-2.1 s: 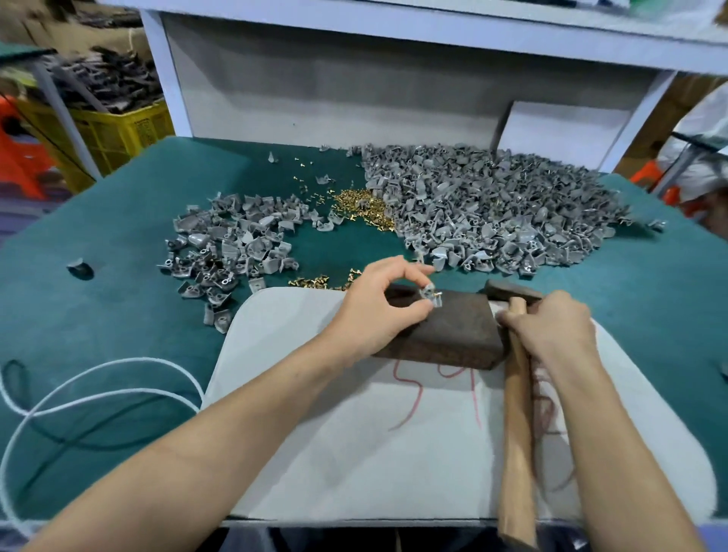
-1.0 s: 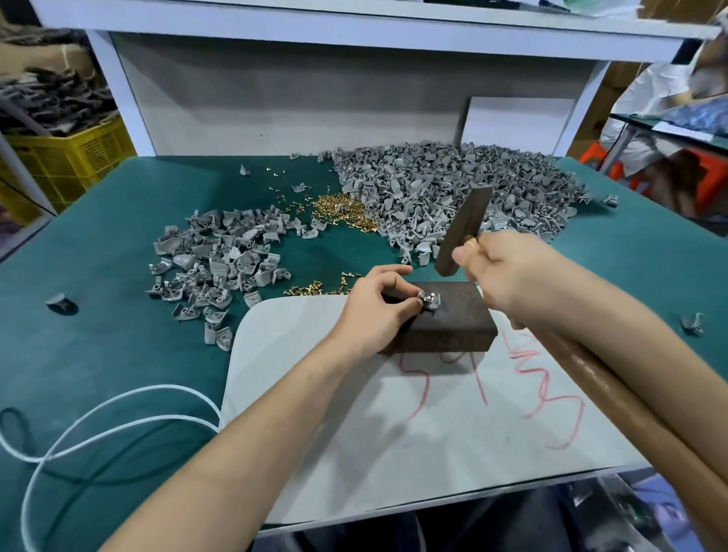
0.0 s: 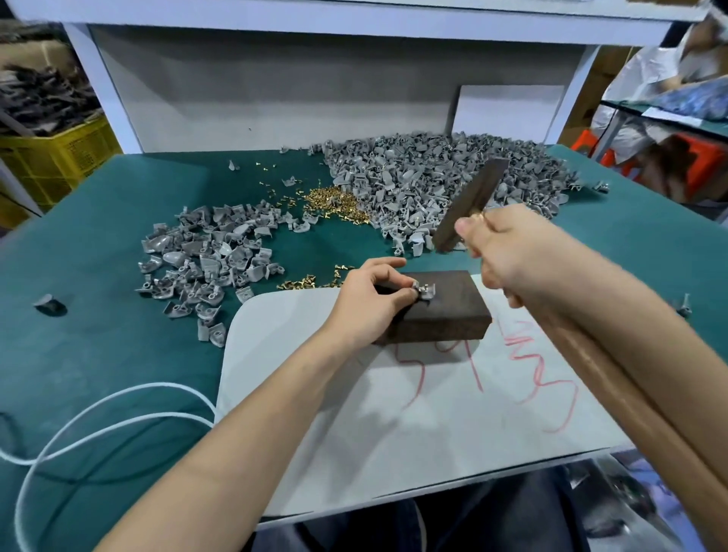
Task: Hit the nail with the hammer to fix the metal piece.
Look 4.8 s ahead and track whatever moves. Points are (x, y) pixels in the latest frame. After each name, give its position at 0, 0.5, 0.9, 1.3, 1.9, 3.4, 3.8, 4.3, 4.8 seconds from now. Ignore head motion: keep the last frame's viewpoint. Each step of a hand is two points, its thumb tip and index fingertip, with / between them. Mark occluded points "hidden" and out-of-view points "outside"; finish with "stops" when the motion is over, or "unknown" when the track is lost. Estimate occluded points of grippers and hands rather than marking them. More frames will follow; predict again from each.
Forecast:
wooden-handled hammer: (563, 336) (567, 333) (545, 354) (535, 355) (533, 357) (519, 375) (519, 375) (519, 375) (517, 368)
small gray metal piece: (425, 291) (428, 292) (427, 292) (425, 285) (435, 275) (424, 289) (426, 291) stops
left hand: (411, 292)/(414, 291) (414, 292)/(419, 292) (415, 290)/(420, 296) (411, 287)/(418, 282) (415, 281)/(422, 271) (417, 289)/(423, 284) (420, 286)/(423, 284) (420, 288)/(424, 284) (415, 294)/(417, 290)
right hand: (448, 223)/(470, 264) (473, 213)/(486, 246) (497, 260)/(496, 284) (492, 262)/(492, 288) (490, 262)/(490, 288) (431, 294)/(434, 298) (428, 294)/(435, 297) (428, 295)/(433, 297) (494, 285)/(523, 305)

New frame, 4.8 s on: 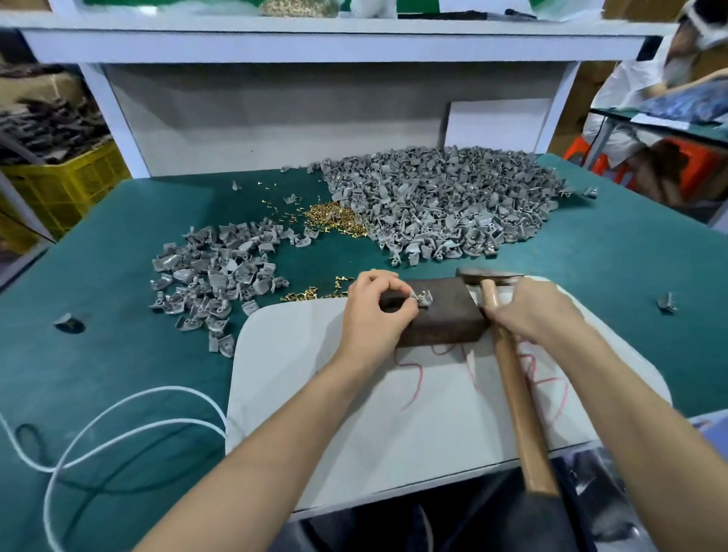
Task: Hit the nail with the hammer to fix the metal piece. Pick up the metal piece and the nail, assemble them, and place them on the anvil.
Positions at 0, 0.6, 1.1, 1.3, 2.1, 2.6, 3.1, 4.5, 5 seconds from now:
wooden-handled hammer: (511, 366) (555, 353) (558, 335) (556, 340) (569, 337) (543, 346) (527, 351) (522, 355) (517, 377)
small gray metal piece: hidden hidden hidden hidden hidden hidden hidden (315, 264) (393, 276)
left hand: (412, 300)/(413, 296) (411, 300)/(411, 296) (411, 299)/(411, 296) (411, 298)/(411, 296) (409, 300)/(412, 297) (409, 295)/(414, 297) (417, 291)/(420, 296) (325, 266)/(329, 268) (389, 272)/(390, 269)
right hand: (488, 290)/(516, 308) (444, 260)/(459, 287) (440, 246)/(459, 276) (437, 259)/(460, 287) (455, 237)/(474, 272) (483, 266)/(487, 289) (468, 276)/(477, 310) (503, 267)/(505, 267) (394, 278)/(389, 264)

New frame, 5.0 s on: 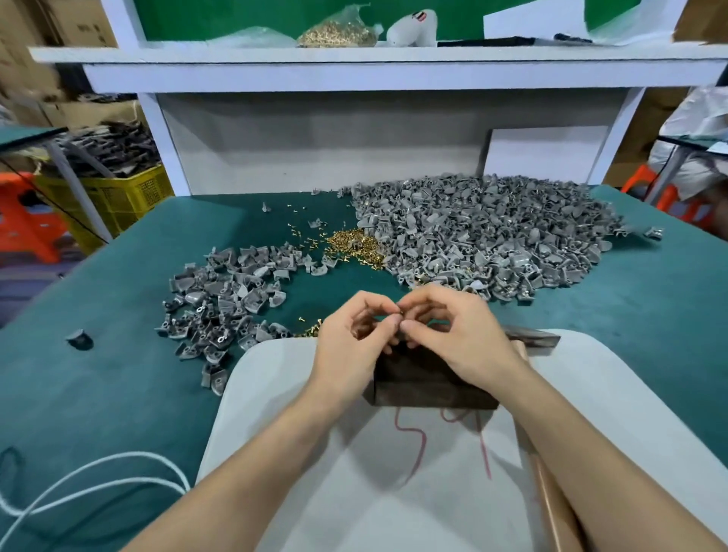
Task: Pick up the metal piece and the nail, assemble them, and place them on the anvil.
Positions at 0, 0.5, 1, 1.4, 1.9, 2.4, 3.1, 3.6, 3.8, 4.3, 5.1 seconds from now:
left hand: (397, 319)/(397, 317) (406, 323)/(408, 304) (401, 329)/(409, 306) (406, 332)/(404, 308) (405, 331)/(407, 306) (402, 328)/(408, 304) (404, 329)/(408, 302) (404, 331)/(408, 305) (403, 330)/(406, 307) stops
right hand: (401, 326)/(396, 312) (416, 314)/(410, 308) (412, 319)/(411, 315) (409, 321)/(409, 319) stops

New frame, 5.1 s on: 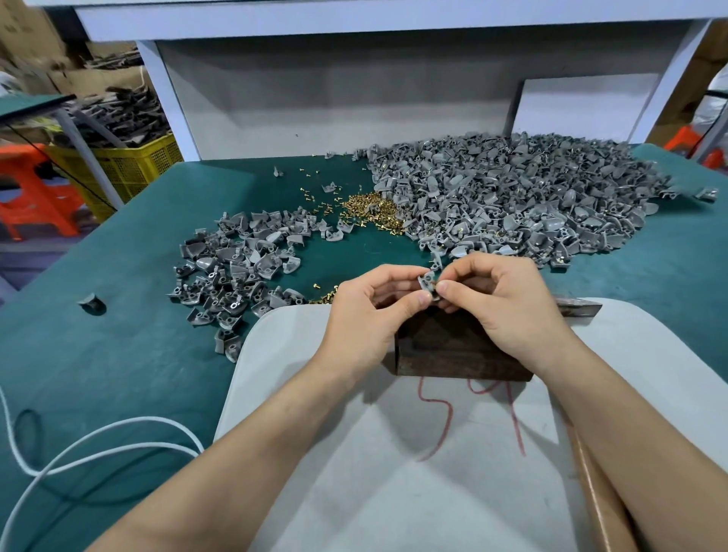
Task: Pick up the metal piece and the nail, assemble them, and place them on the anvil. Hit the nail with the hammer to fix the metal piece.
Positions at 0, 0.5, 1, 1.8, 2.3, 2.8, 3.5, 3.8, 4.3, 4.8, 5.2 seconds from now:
wooden-handled hammer: (581, 448) (581, 448) (581, 448) (581, 448) (579, 413) (663, 410) (622, 427) (643, 418) (637, 379) (619, 406) (595, 380)
small gray metal piece: (429, 283) (430, 286) (430, 284) (432, 284) (427, 292) (446, 317) (446, 319) (447, 318) (446, 317) (403, 272) (396, 272)
small brass nail: (435, 289) (437, 287) (439, 286) (439, 283) (434, 287) (447, 312) (445, 313) (447, 311) (430, 313) (413, 314) (417, 294)
left hand: (429, 297)/(431, 272) (431, 298)/(431, 273) (430, 296)/(433, 271) (429, 297)/(432, 274) (423, 303)/(423, 293) (436, 317)/(444, 314) (431, 317)/(431, 314) (430, 317)/(431, 314) (434, 315)/(432, 314) (392, 277)/(388, 277) (386, 280)/(385, 277)
right hand: (434, 286)/(437, 286) (433, 288)/(436, 289) (452, 278)/(438, 286) (441, 281)/(435, 285) (532, 281)/(566, 304) (538, 263)/(538, 284) (460, 280)/(494, 308) (465, 272)/(499, 297) (483, 246)/(522, 268) (538, 282)/(555, 302) (406, 305)/(401, 297)

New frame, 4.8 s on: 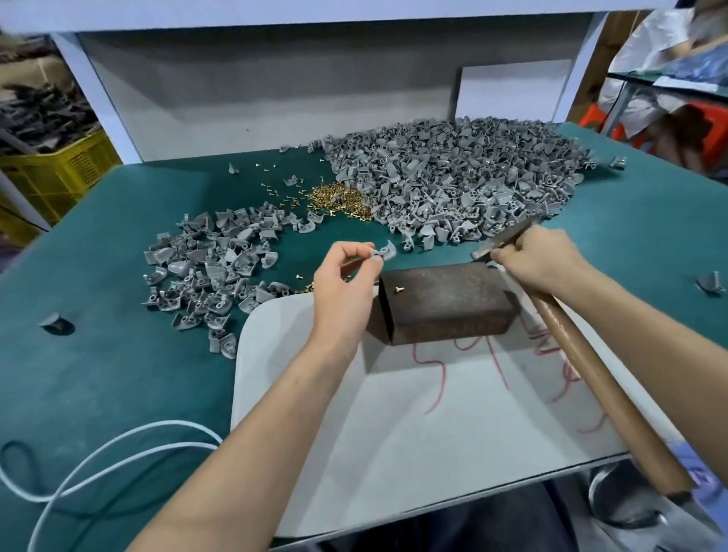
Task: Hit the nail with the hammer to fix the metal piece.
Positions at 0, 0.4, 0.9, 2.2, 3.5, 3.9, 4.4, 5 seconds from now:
wooden-handled hammer: (574, 341) (560, 319) stops
small gray metal piece: (386, 252) (378, 252) (390, 241) (403, 252) (411, 254) (411, 253) (414, 254) (420, 257)
small brass nail: (399, 289) (401, 270) (404, 246) hidden hidden hidden (419, 260) (424, 265)
left hand: (375, 258)/(373, 257) (370, 262)/(370, 259) (381, 251)/(380, 246) (399, 257)/(400, 246) (410, 269)/(406, 250) (412, 267)/(406, 250) (410, 271)/(411, 250) (415, 275)/(415, 251)
right hand: (498, 249)/(514, 264) (392, 282)/(385, 275) (412, 250)/(400, 246) (409, 254)/(408, 252) (416, 258)/(416, 252) (417, 258)/(416, 253) (421, 256)/(418, 256) (422, 258)/(425, 264)

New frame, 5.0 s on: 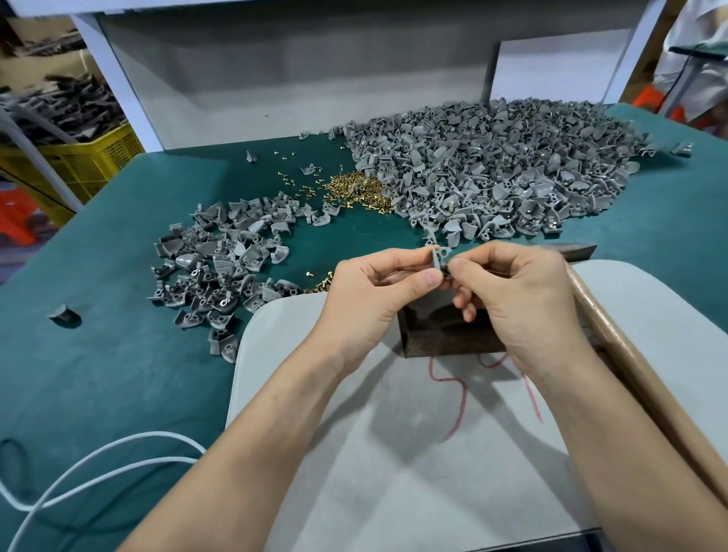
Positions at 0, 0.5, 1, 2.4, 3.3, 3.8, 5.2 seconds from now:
wooden-handled hammer: (619, 345) (619, 345) (619, 345) (614, 353) (680, 418) (699, 385) (656, 429)
small gray metal piece: (441, 259) (441, 259) (442, 262) (445, 290) (447, 297) stops
small brass nail: (446, 269) (445, 268) (446, 271) (446, 285) (449, 290) (449, 290) hidden
left hand: (435, 279)/(437, 251) (437, 279)/(439, 252) (438, 283)/(439, 255) (441, 290)/(441, 280) (434, 296)/(436, 293) stops
right hand: (444, 260)/(447, 269) (445, 260)/(448, 271) (446, 264)/(449, 273) (554, 292)/(585, 298) (484, 260)/(522, 287) (490, 228)/(529, 257) (478, 252)/(506, 290)

